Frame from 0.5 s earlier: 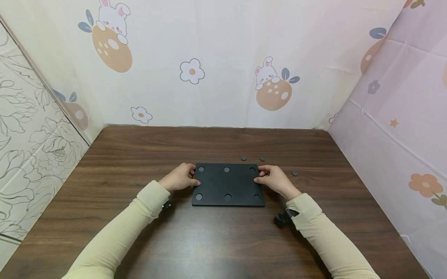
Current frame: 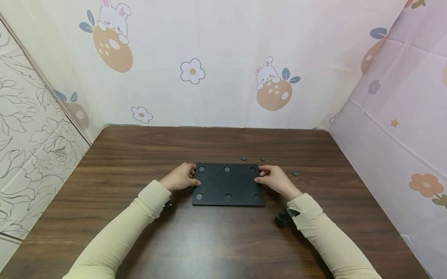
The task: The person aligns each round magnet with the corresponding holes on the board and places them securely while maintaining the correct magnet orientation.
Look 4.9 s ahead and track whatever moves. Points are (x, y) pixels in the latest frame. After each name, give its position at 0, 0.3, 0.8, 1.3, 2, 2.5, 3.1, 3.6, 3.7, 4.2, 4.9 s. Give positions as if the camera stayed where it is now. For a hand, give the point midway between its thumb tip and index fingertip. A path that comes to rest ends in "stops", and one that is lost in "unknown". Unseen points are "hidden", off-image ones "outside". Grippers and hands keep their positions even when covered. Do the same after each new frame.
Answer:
right hand: (265, 174) (265, 172) (262, 163) (257, 156) (253, 152) (251, 153) (252, 158) stops

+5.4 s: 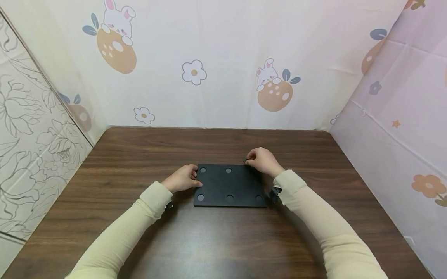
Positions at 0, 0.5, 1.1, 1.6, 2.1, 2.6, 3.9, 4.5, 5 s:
small round gray magnet: (246, 161) (245, 166) (238, 170) (234, 176) (231, 183) (229, 191) (229, 197) stops
right hand: (253, 161) (252, 167) (246, 173) (242, 179) (238, 186) (237, 194) (236, 199) stops

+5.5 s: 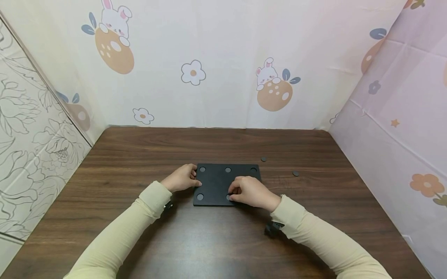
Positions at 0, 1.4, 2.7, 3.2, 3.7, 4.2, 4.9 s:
right hand: (235, 198) (263, 156) (272, 155) (271, 157) stops

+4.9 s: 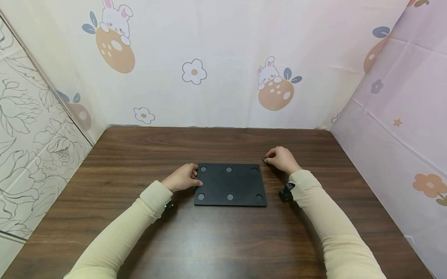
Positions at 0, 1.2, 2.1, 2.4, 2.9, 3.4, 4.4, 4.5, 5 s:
small round gray magnet: (265, 160) (259, 161) (254, 166) (254, 167) stops
right hand: (273, 159) (265, 161) (262, 168) (262, 169) (262, 170) (262, 170) (262, 169) (262, 168) (265, 164)

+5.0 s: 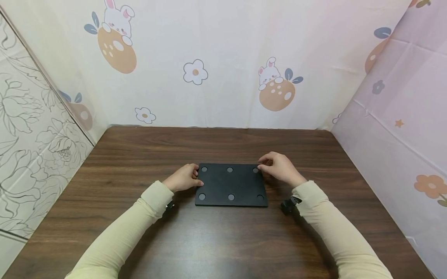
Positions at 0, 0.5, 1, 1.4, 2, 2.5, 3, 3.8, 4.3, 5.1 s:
right hand: (266, 165) (274, 164) (285, 164) (294, 165) (304, 169) (308, 171) stops

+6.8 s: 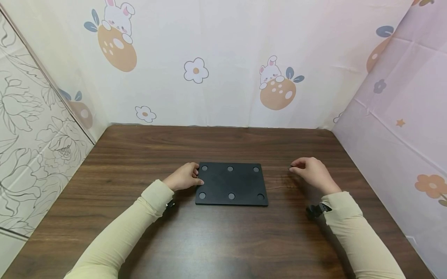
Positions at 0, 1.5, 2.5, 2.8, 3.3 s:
small round gray magnet: (291, 167) (273, 178) (264, 190) (263, 192) (261, 196)
right hand: (299, 168) (280, 180) (272, 192) (270, 195) (269, 197)

